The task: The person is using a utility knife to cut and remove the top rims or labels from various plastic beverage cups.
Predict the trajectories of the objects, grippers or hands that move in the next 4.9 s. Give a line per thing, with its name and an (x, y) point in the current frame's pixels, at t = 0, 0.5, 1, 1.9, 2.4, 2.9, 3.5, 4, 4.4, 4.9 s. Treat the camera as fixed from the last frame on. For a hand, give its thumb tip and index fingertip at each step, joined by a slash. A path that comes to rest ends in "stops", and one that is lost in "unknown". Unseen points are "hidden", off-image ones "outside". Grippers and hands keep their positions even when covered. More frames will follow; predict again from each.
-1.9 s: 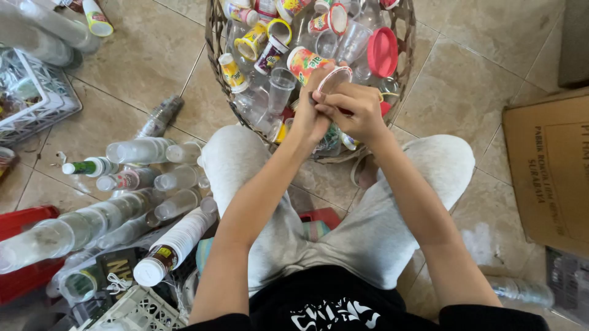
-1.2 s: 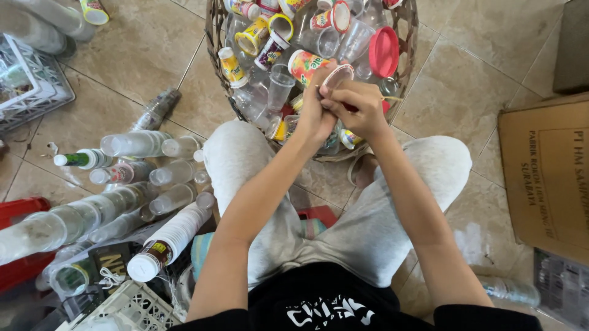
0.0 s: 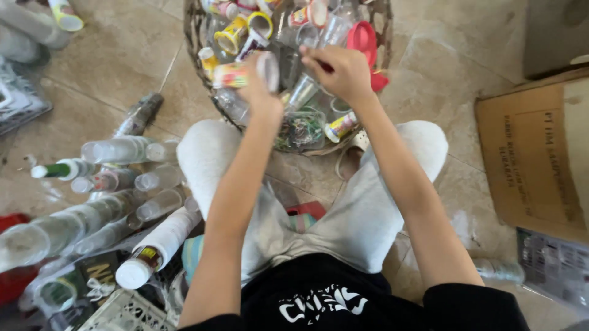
orange and yellow Ale-Ale plastic cup: (243, 74) (219, 67) (273, 53) (302, 111) (315, 103) (285, 101) (271, 130) (298, 152) (293, 164) (295, 167)
red utility knife: (337, 69) (353, 86) (340, 85) (371, 105) (358, 104) (353, 163) (353, 186) (354, 207) (346, 218) (345, 218)
left hand: (256, 57)/(252, 59) (233, 49)/(231, 57) (270, 44)/(280, 35) (303, 124)/(299, 98) (316, 114)/(318, 88) (287, 113)/(281, 87) (281, 140)/(268, 117) (298, 148)/(298, 135) (291, 155)/(292, 148) (293, 154)/(293, 150)
right hand: (303, 58)/(308, 58) (308, 66)/(313, 63) (327, 63)/(331, 40) (360, 69)/(371, 47) (335, 72)/(330, 59) (340, 133)/(325, 115) (325, 154)/(313, 143) (347, 181)/(334, 146) (333, 196)/(322, 153) (332, 196)/(324, 151)

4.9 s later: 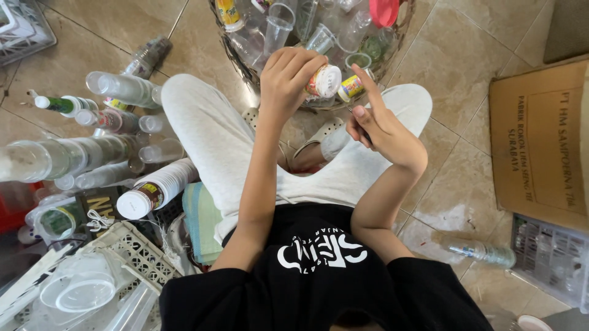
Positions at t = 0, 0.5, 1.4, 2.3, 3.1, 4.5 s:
orange and yellow Ale-Ale plastic cup: (321, 81) (313, 82) (277, 58) (282, 47) (264, 39) (371, 1)
red utility knife: (364, 135) (363, 135) (304, 111) (318, 124) (320, 125) (312, 130)
left hand: (320, 69)/(324, 59) (316, 69)/(315, 61) (286, 65)/(274, 36) (302, 48)/(277, 22) (293, 39)/(264, 20) (353, 2)/outside
right hand: (357, 105)/(353, 67) (355, 106)/(350, 69) (290, 118)/(299, 104) (302, 136)/(300, 130) (302, 134)/(318, 131) (292, 136)/(285, 101)

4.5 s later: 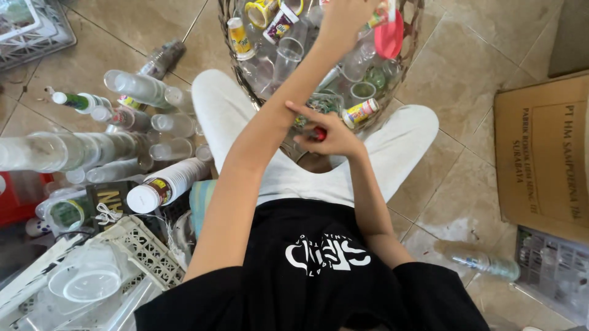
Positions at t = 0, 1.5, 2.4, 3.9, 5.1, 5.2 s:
orange and yellow Ale-Ale plastic cup: (380, 13) (355, 80) (393, 177) (326, 61) outside outside
red utility knife: (318, 134) (211, 232) (369, 127) (246, 199) (366, 83) (391, 65)
left hand: (362, 14)/outside (337, 85)/(352, 64) (374, 201)/(390, 183) (330, 80)/(319, 62) outside outside
right hand: (299, 139)/(293, 105) (204, 260)/(205, 259) (354, 109)/(353, 107) (228, 225)/(241, 210) (375, 45)/(360, 46) (400, 33)/(395, 26)

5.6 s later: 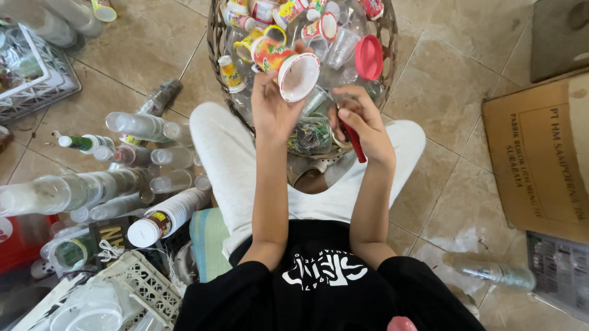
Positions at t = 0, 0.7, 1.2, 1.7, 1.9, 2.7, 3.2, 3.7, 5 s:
orange and yellow Ale-Ale plastic cup: (283, 65) (273, 88) (294, 97) (304, 90) (314, 92) (316, 87) (311, 97) (314, 95) (315, 94)
red utility knife: (350, 131) (341, 132) (355, 131) (380, 129) (359, 135) (357, 128) (359, 119) (360, 125) (360, 119)
left hand: (275, 69)/(285, 51) (275, 84)/(273, 60) (282, 78)/(294, 71) (304, 80)/(310, 71) (322, 83)/(335, 81) (346, 83)/(334, 81) (335, 94)/(326, 91) (340, 87)/(330, 88) (338, 87)/(335, 86)
right hand: (342, 111)/(335, 89) (315, 136)/(325, 130) (324, 130)/(337, 134) (354, 120)/(366, 124) (333, 129)/(345, 130) (335, 117)/(336, 121) (343, 107)/(345, 120) (338, 120)/(344, 127) (343, 111)/(346, 119)

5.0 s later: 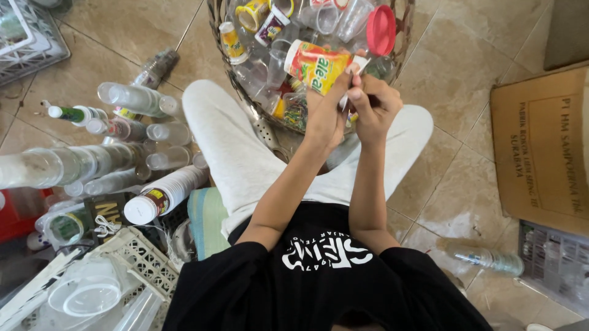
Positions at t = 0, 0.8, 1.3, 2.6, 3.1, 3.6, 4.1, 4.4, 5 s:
orange and yellow Ale-Ale plastic cup: (323, 69) (320, 72) (310, 70) (287, 60) (279, 58) (288, 50) (370, 38) (348, 27) (320, 37)
red utility knife: (370, 99) (368, 105) (390, 107) (381, 106) (376, 100) (377, 106) (403, 104) (411, 102) (376, 98)
left hand: (350, 63)/(345, 62) (344, 78)/(328, 49) (338, 67)/(321, 48) (305, 58)/(295, 41) (287, 55)/(286, 40) (305, 53)/(304, 32) (369, 69)/(363, 7) (371, 46)/(343, 14) (320, 38)/(340, 25)
right hand: (353, 89)/(355, 99) (384, 83)/(380, 91) (424, 74)/(408, 87) (398, 80)/(400, 49) (379, 76)/(377, 65) (379, 82)/(379, 68) (416, 78)/(418, 70) (425, 75)/(427, 66) (356, 91)/(360, 77)

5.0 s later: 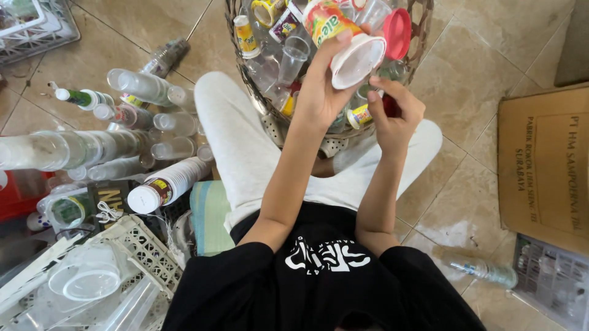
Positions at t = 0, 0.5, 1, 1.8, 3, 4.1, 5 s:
orange and yellow Ale-Ale plastic cup: (341, 39) (338, 54) (345, 66) (340, 70) (331, 73) stops
red utility knife: (389, 104) (393, 117) (379, 119) stops
left hand: (342, 40)/(362, 28) (348, 59)/(346, 43) (366, 71)/(367, 58) (371, 79)/(363, 62) (351, 77)/(335, 46) (356, 80)/(348, 59) (357, 73)/(345, 57)
right hand: (370, 95)/(376, 81) (370, 106)/(379, 96) (359, 111)/(360, 102) (357, 119)/(355, 107) (345, 115)/(350, 110) (346, 116)/(352, 111) (354, 106)/(353, 106)

